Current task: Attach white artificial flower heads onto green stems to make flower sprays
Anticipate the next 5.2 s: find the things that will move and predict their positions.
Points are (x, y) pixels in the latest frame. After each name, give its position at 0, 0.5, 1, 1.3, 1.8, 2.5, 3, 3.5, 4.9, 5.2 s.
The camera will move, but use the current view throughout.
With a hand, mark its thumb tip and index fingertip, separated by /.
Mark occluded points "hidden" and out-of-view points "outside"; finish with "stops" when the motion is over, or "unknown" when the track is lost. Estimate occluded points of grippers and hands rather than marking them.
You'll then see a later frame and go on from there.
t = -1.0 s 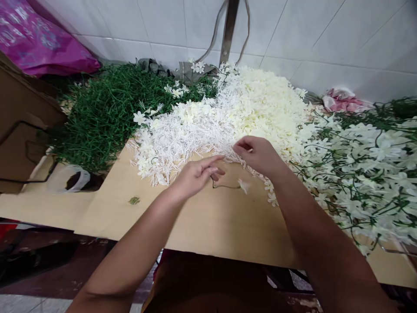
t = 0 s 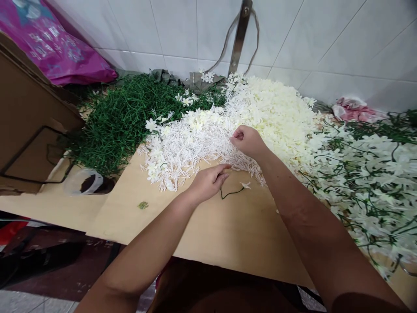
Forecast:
green branched stem: (225, 196) (225, 196) (225, 196) (225, 196) (225, 196) (225, 196) (225, 196) (225, 196) (214, 194) (203, 199)
white flower head: (246, 185) (246, 185) (246, 185) (246, 185) (246, 185) (246, 185) hidden hidden (233, 181) (216, 208)
white flower head: hidden hidden (223, 118) (227, 141) (217, 157) (231, 157) (215, 162) (214, 162) (226, 162) (220, 165)
left hand: (227, 174)/(230, 167) (227, 172)/(230, 168) (226, 172)/(231, 169) (218, 159)/(222, 159) (220, 155)/(216, 162) (184, 154)/(185, 153) (195, 159)/(195, 160) (212, 161)/(208, 162) (210, 171)/(203, 172) (205, 176)/(206, 177)
right hand: (231, 140)/(234, 139) (226, 123)/(227, 122) (225, 120)/(222, 122) (226, 140)/(225, 141) (222, 158)/(219, 159) (228, 151)/(233, 153) (216, 164)/(220, 164) (214, 162)/(218, 164) (220, 157)/(229, 158) (219, 165)/(224, 163)

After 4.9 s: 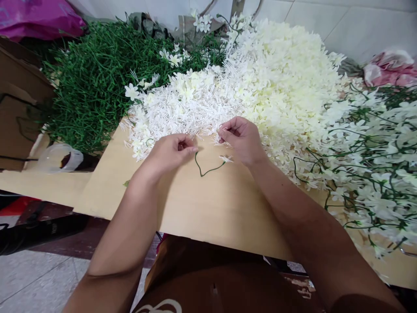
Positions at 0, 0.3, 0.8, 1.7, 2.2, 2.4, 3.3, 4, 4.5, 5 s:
green branched stem: (204, 174) (193, 178) (200, 163) (194, 168) (187, 171) (186, 169) (198, 162) stops
white flower head: (227, 159) (207, 188) (219, 171) (208, 184) (199, 185) (200, 185) (206, 169) stops
white flower head: (218, 137) (211, 141) (210, 137) (210, 138) (204, 146) (205, 141) (211, 136) (208, 134) (209, 139) (217, 137)
left hand: (201, 148)/(194, 149) (196, 154)/(197, 156) (203, 143)/(206, 141) (205, 141)/(206, 145) (202, 143)/(201, 148) (204, 140)/(202, 145) (206, 139)/(206, 141) (205, 139)/(201, 142) (205, 141)/(201, 145) (206, 140)/(205, 140)
right hand: (211, 130)/(223, 132) (209, 140)/(217, 139) (211, 135)/(217, 136) (208, 138)/(216, 137) (199, 150)/(211, 145) (204, 142)/(211, 140) (210, 136)/(213, 136) (202, 136)/(214, 141) (208, 142)/(211, 140) (215, 135)/(222, 135)

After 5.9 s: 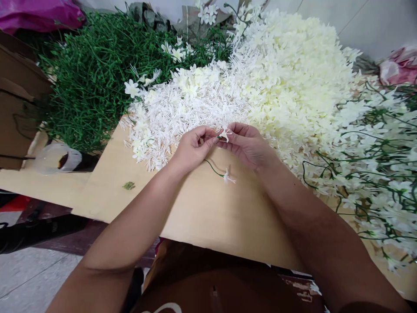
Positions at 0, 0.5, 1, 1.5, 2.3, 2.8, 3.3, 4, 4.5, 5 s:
green branched stem: (210, 164) (209, 163) (209, 164) (207, 165) (202, 170) (207, 163) (204, 169) (196, 173) stops
white flower head: (227, 177) (229, 177) (227, 176) (227, 177) (216, 182) (226, 175) (217, 181) (206, 187) stops
white flower head: (224, 134) (226, 133) (224, 134) (221, 136) (214, 143) (219, 134) (221, 142) (217, 147) stops
left hand: (219, 139)/(217, 139) (221, 137)/(215, 139) (222, 137)/(216, 140) (219, 136)/(213, 143) (220, 140)/(209, 146) (217, 136)/(211, 143) (216, 143)/(214, 147) (211, 150)/(209, 152) stops
right hand: (225, 133)/(229, 135) (224, 132)/(229, 133) (224, 133)/(229, 135) (220, 135)/(224, 133) (214, 143)/(220, 144) (220, 139)/(223, 136) (218, 145)/(226, 141) (213, 152)/(224, 148) stops

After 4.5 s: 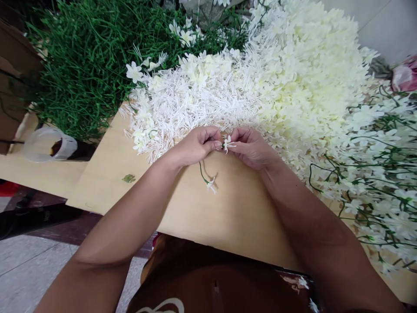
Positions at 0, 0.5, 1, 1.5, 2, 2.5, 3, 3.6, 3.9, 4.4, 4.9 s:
green branched stem: (201, 169) (201, 169) (198, 170) (200, 170) (203, 154) (202, 165) (202, 163) (201, 163) (199, 164) stops
white flower head: (211, 186) (212, 185) (210, 186) (212, 185) (215, 174) (209, 177) (212, 175) (209, 176) (207, 178) stops
white flower head: (227, 143) (227, 144) (224, 146) (223, 147) (234, 138) (232, 134) (229, 138) (231, 137) (230, 138) (229, 139) (225, 143)
left hand: (219, 146)/(217, 148) (216, 147)/(216, 148) (214, 148)/(213, 150) (214, 148)/(216, 150) (211, 125)/(211, 131) (222, 134)/(222, 145) (223, 131)/(218, 145) (232, 128)/(220, 146) (235, 129)/(221, 147) (235, 133)/(215, 148) (225, 138)/(212, 150)
right hand: (223, 148)/(232, 144) (221, 149)/(232, 144) (219, 151)/(230, 147) (216, 152)/(228, 148) (230, 137)/(239, 137) (231, 136)/(236, 134) (228, 136)/(231, 136) (230, 140)/(231, 137) (227, 139)/(231, 138) (226, 140)/(231, 141) (221, 144)/(230, 144)

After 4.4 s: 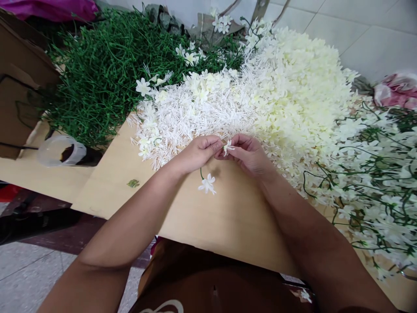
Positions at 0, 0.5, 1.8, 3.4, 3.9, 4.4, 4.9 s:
left hand: (233, 142)/(216, 155) (225, 146)/(213, 157) (228, 146)/(212, 157) (229, 145)/(226, 157) stops

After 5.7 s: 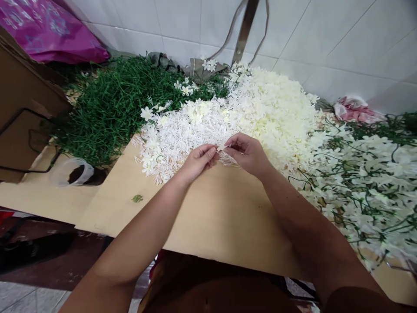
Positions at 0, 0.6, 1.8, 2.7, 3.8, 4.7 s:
white flower head: (221, 150) (223, 160) (220, 158) (218, 161) (224, 159) (216, 166)
left hand: (222, 150)/(220, 153) (221, 159)/(219, 158) (219, 158)/(219, 158) (216, 159)/(221, 157) (221, 160)/(220, 160) (159, 104)/(161, 102)
right hand: (225, 149)/(227, 147) (233, 155)/(235, 152) (225, 160)/(225, 165) (223, 163)/(222, 167) (224, 158)/(228, 158) (214, 165)/(219, 166)

